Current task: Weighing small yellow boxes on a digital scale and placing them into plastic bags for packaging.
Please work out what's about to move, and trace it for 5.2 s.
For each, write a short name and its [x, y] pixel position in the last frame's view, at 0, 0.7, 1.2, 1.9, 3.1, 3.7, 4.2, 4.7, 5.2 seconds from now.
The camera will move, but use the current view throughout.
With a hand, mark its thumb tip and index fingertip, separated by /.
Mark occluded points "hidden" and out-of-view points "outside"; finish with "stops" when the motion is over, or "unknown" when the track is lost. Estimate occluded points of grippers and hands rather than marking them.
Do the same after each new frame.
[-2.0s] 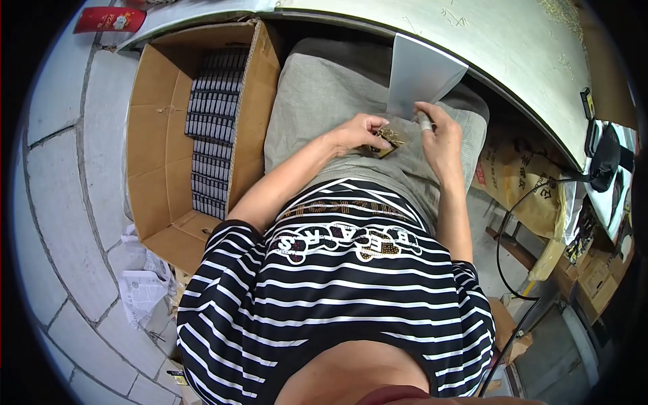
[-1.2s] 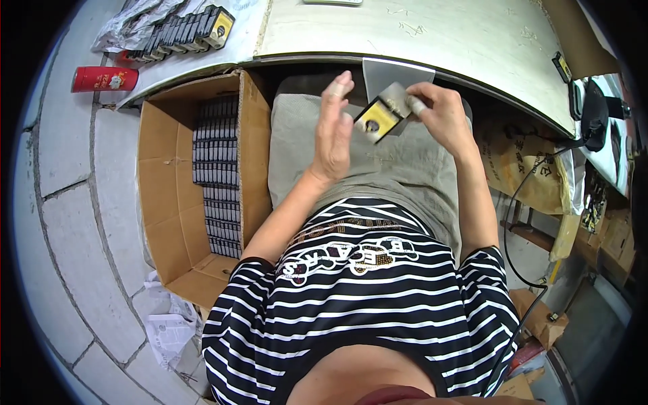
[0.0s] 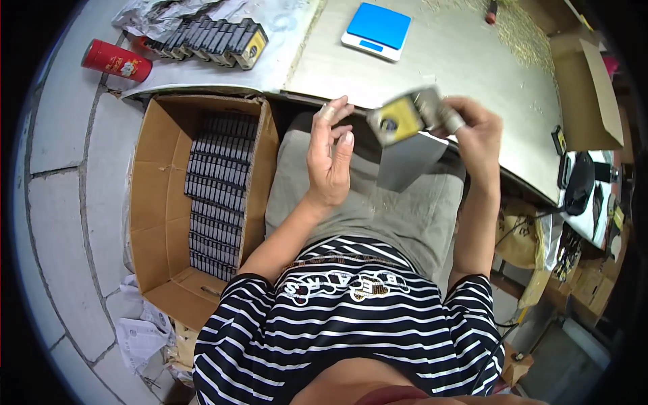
small yellow and black box: [399, 118] [374, 18] [374, 18] [376, 17] [369, 24] [357, 193] [380, 201] [385, 192] [403, 202]
left hand: [351, 135]/[343, 100] [326, 104]/[334, 90] [302, 54]/[308, 41] [380, 28]/[356, 4] [389, 33]/[369, 13] [368, 194]/[364, 179] [380, 205]/[387, 190] [388, 199]/[389, 184] [408, 218]/[412, 187]
right hand: [445, 108]/[439, 101] [421, 108]/[404, 91] [457, 100]/[442, 69] [510, 131]/[504, 100] [479, 112]/[476, 92] [461, 113]/[450, 83] [423, 197]/[405, 173] [418, 195]/[417, 182] [437, 194]/[412, 163]

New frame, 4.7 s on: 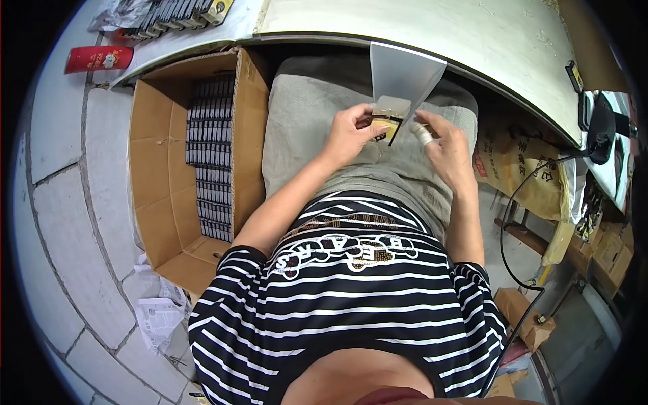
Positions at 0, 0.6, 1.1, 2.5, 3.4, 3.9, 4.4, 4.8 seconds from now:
small yellow and black box: [384, 127] [397, 127] [399, 134] outside stops
left hand: [388, 134]/[387, 118] [406, 145]/[401, 104] [419, 138]/[401, 73] outside [387, 147]/[389, 138] [390, 136]/[388, 130] [380, 145]/[388, 126] [386, 133]/[389, 125]
right hand: [420, 126]/[417, 113] [434, 111]/[399, 79] [423, 115]/[419, 104] outside outside [408, 8]/outside [440, 113]/[416, 80] [404, 125]/[388, 107]

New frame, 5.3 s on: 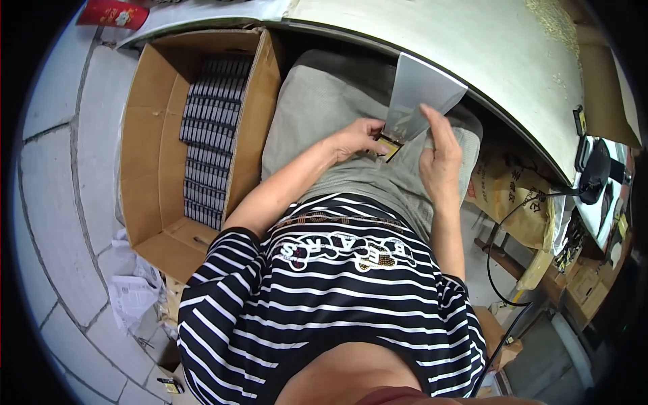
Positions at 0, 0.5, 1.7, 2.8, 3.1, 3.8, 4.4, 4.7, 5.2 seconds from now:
small yellow and black box: [388, 148] [389, 154] outside outside [358, 104] [390, 151] [397, 144] [423, 109] outside
left hand: [388, 153]/[399, 135] [388, 159]/[396, 145] [366, 64]/[375, 63] outside [378, 105]/[375, 87] [386, 150]/[393, 135] [394, 140]/[400, 135] [404, 111]/[401, 71] outside
right hand: [427, 141]/[420, 108] [416, 147]/[410, 132] [518, 18]/[517, 14] [501, 82]/[490, 48] [471, 45]/[460, 18] [452, 125]/[442, 90] [424, 139]/[417, 124] [457, 105]/[453, 96] outside

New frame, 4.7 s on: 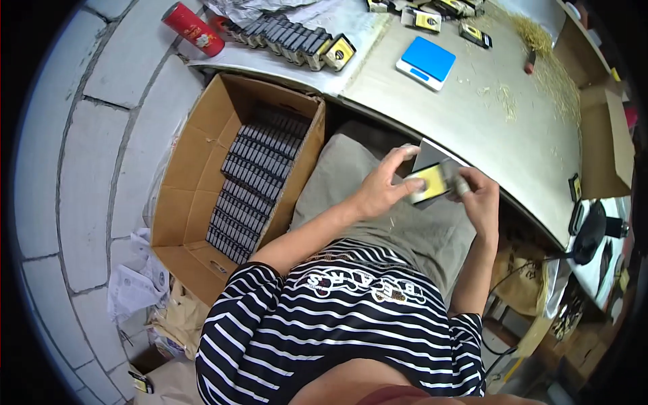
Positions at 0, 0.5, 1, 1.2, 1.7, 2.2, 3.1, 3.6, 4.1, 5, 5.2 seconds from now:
small yellow and black box: [340, 52] [340, 52] [327, 60] [322, 59] stops
small yellow and black box: [430, 182] [429, 54] [427, 55] [427, 55] [427, 55] [426, 56] [445, 118] [452, 124] [455, 123] [459, 110] [457, 108]
left hand: [415, 183]/[417, 151] [382, 59]/[383, 48] [335, 63]/[340, 39] [349, 51]/[357, 23] [398, 40]/[403, 18] [424, 45]/[415, 32] [445, 127]/[453, 95] [450, 138]/[466, 102] [443, 135]/[469, 102] [455, 126]/[465, 90] [454, 124]/[461, 87]
right hand: [459, 180]/[456, 172] [457, 66]/[454, 63] [532, 128]/[536, 110] [551, 145]/[561, 138] [517, 88]/[526, 77] [495, 106]/[504, 89] [456, 126]/[457, 119] [468, 130]/[465, 121] [473, 126]/[468, 120] [491, 122]/[486, 120] [494, 118]/[490, 116]

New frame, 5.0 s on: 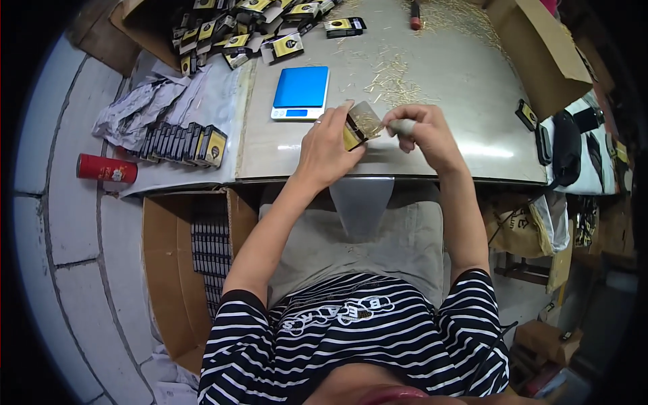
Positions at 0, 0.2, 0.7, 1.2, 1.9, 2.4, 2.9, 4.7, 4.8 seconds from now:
small yellow and black box: [357, 128] [354, 125] [375, 112] [342, 110] [348, 248] [354, 247] [358, 250] [295, 85] [295, 82]
left hand: [360, 147]/[351, 103] [359, 144]/[347, 102] [366, 128]/[363, 91] [353, 126]/[328, 107] [353, 245]/[354, 237] [359, 236]/[363, 231] [358, 249]/[362, 234] [316, 228]/[328, 216] [316, 231]/[329, 219]
right hand: [395, 122]/[388, 123] [397, 114]/[392, 115] [387, 105]/[383, 101] [422, 68]/[420, 64] [399, 103]/[398, 95] [385, 118]/[382, 103] [361, 174]/[355, 155] [340, 77]/[334, 75] [336, 74]/[331, 73]

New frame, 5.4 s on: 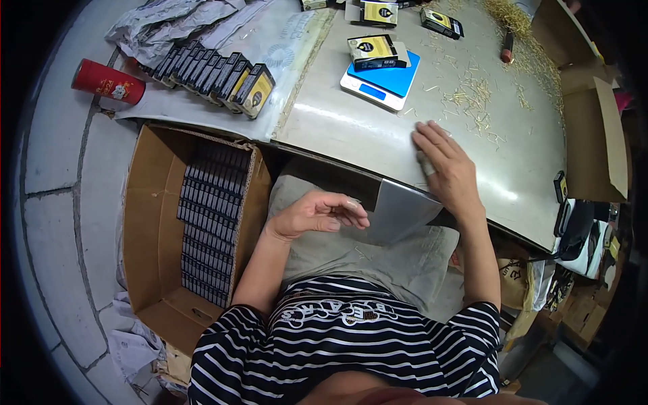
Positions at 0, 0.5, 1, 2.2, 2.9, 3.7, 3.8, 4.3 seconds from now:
small yellow and black box: [376, 53] [376, 53] [374, 52] [370, 242] [367, 237] [372, 257] [376, 254] [396, 256]
left hand: [339, 228]/[362, 212] [329, 68]/[326, 59] [373, 54]/[358, 26] [368, 245]/[373, 236] [367, 254]/[369, 230] [382, 262]/[371, 211] [383, 262]/[379, 215] [405, 251]/[404, 202]
right hand: [422, 154]/[415, 134] [444, 145]/[439, 126] [457, 131]/[441, 108] [433, 200]/[418, 165] [405, 246]/[403, 229] [392, 245]/[388, 232] [394, 241]/[390, 229] [414, 252]/[410, 233]

